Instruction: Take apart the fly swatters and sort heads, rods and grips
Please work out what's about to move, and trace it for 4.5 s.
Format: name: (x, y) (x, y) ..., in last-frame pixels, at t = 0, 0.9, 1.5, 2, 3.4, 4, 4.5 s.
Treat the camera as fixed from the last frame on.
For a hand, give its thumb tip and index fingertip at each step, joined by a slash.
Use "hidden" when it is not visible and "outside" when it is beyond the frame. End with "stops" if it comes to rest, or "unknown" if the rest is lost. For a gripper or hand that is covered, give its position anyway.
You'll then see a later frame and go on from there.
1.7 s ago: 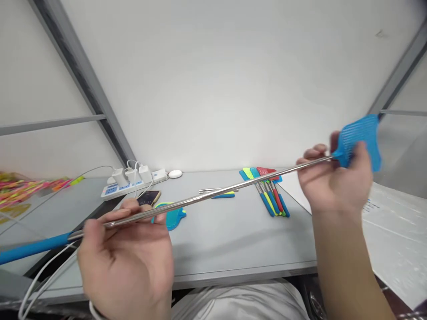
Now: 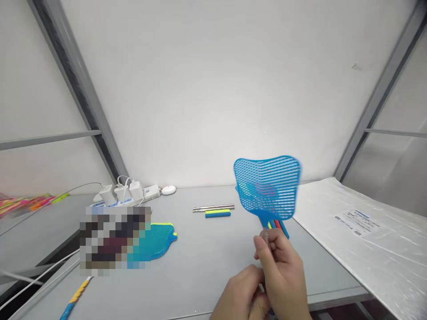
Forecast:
blue telescopic fly swatter: (268, 222) (264, 201) (263, 209) stops
telescopic metal rod: (213, 210) (213, 210) (206, 213) (207, 189) (217, 223) (203, 213) (220, 208)
blue grip: (218, 215) (218, 215) (218, 215) (218, 215) (211, 218) (198, 241) (208, 242)
left hand: (274, 294)/(275, 298) (175, 240)/(175, 232) (193, 247)/(198, 245) (194, 248)/(199, 248) (198, 244)/(202, 241) (197, 242)/(196, 226) (208, 243)/(215, 242)
right hand: (261, 235)/(262, 247) (274, 209)/(268, 205) (207, 210)/(208, 203) (214, 195)/(210, 191) (210, 226)/(213, 217) (196, 221)/(195, 228) (223, 191)/(218, 210)

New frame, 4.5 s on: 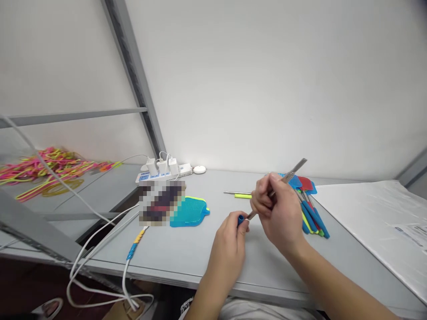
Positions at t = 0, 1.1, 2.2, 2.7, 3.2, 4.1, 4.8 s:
telescopic metal rod: (277, 188) (246, 211) hidden (190, 213) (190, 207) (273, 235) (277, 236)
blue grip: (240, 220) (244, 227) (243, 230) (213, 231) (181, 232) hidden hidden
blue swatter head: (189, 212) (189, 212) (189, 212) (189, 212) (202, 211) (349, 215) (346, 210)
left hand: (244, 221)/(249, 222) (250, 227)/(254, 230) (248, 228)/(252, 238) (198, 227)/(210, 224) (189, 220)/(194, 215) (259, 249)/(264, 237) (264, 250)/(267, 237)
right hand: (271, 173)/(266, 192) (245, 167)/(243, 177) (233, 185)/(235, 204) (221, 181)/(205, 175) (197, 236)/(191, 223) (347, 228)/(324, 241) (343, 222)/(330, 239)

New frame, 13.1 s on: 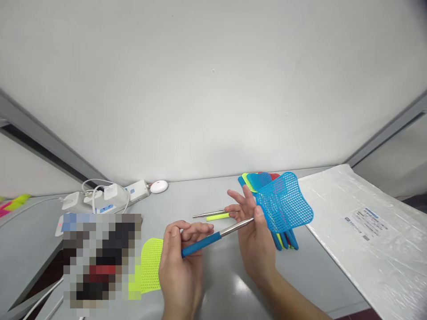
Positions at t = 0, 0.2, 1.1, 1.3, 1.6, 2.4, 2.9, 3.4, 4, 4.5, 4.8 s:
telescopic metal rod: (235, 228) (231, 228) (296, 202) (289, 199) (279, 203) (289, 211) stops
blue grip: (201, 244) (198, 245) (290, 218) (298, 215) (286, 216) (292, 242) stops
blue swatter head: (283, 204) (280, 201) (320, 158) (276, 172) (270, 181) (277, 188) stops
telescopic metal rod: (211, 213) (211, 213) (211, 213) (211, 213) (211, 213) (220, 218) (235, 204) (213, 221) (200, 227) (200, 237) (197, 235)
neon green grip: (218, 217) (218, 217) (218, 217) (218, 217) (218, 217) (224, 245) (203, 243) (210, 241) (211, 242) hidden hidden
left hand: (181, 227)/(189, 229) (189, 231)/(194, 244) (246, 233)/(245, 233) (229, 237)/(231, 233) (196, 241)/(198, 235) (218, 249)/(217, 244) (203, 242)/(207, 244) (207, 240)/(213, 244) (209, 243)/(215, 246) (213, 242)/(219, 243) (210, 244)/(218, 239)
right hand: (260, 206)/(245, 188) (269, 203)/(239, 189) (281, 214)/(276, 211) (294, 210)/(294, 204) (287, 218)/(284, 212) (226, 216)/(225, 218) (225, 214)/(226, 209) (203, 237)/(200, 233) (185, 214)/(195, 233) (183, 231)/(190, 246) (183, 238)/(188, 247)

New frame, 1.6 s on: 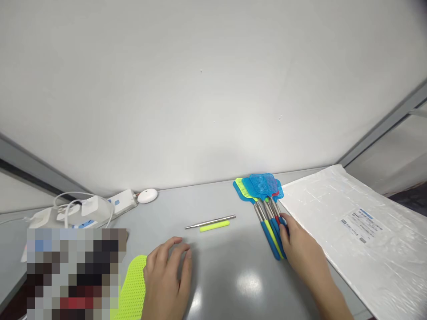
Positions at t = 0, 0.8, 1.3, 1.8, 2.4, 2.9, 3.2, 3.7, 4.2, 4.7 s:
telescopic metal rod: (275, 209) (286, 217) stops
blue grip: (284, 225) (294, 253) stops
blue swatter head: (266, 185) (273, 192) stops
telescopic metal rod: (210, 221) (215, 227) (230, 218) (204, 239) (189, 249) (189, 258) (187, 255) (201, 262) (189, 283) (185, 274)
neon green grip: (214, 226) (219, 257) (195, 259) (203, 256) (204, 257) hidden hidden hidden (245, 270) (245, 267)
neon green swatter head: (133, 286) (133, 286) (133, 286) (133, 286) (133, 286) (133, 286) (133, 286) (129, 299) (149, 281) (152, 282)
left hand: (187, 257)/(190, 250) (212, 263)/(211, 257) (195, 259)/(200, 261) (199, 257)/(206, 260) (202, 259)/(209, 261) (206, 257)/(213, 258) (203, 261)/(212, 253) (184, 288)/(185, 274) (157, 293)/(165, 269) (143, 287)/(136, 269)
right hand: (284, 225)/(280, 217) (221, 225)/(220, 227) (217, 230)/(219, 223) (193, 257)/(191, 253) (171, 234)/(184, 254) (170, 252)/(179, 268) (171, 260)/(177, 269) (204, 271)/(193, 250) (206, 281)/(195, 285) (204, 273)/(190, 271)

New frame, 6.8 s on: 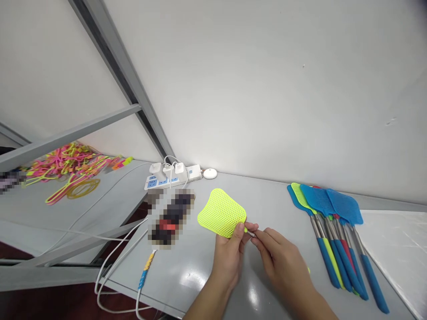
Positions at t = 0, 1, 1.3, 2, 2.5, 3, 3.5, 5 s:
telescopic metal rod: (252, 233) (240, 240) (234, 229) (221, 206) (237, 188) (226, 174) (270, 200) (277, 228)
neon green grip: (308, 269) hidden hidden hidden hidden hidden outside (294, 245)
neon green swatter head: (222, 213) (161, 205) (164, 200) (112, 168) (137, 139) (151, 122) (167, 163) (248, 188)
left hand: (241, 222)/(245, 221) (193, 217)/(202, 216) (224, 221)/(238, 227) (222, 200)/(232, 209) (203, 169)/(218, 174) (268, 180)/(278, 188) (206, 171)/(219, 177) (253, 193)/(269, 190)
right hand: (257, 239)/(251, 240) (283, 263)/(282, 266) (272, 247)/(273, 254) (301, 238)/(305, 247) (392, 249)/(395, 250) (371, 228)/(369, 231) (393, 247)/(392, 247) (280, 246)/(277, 249)

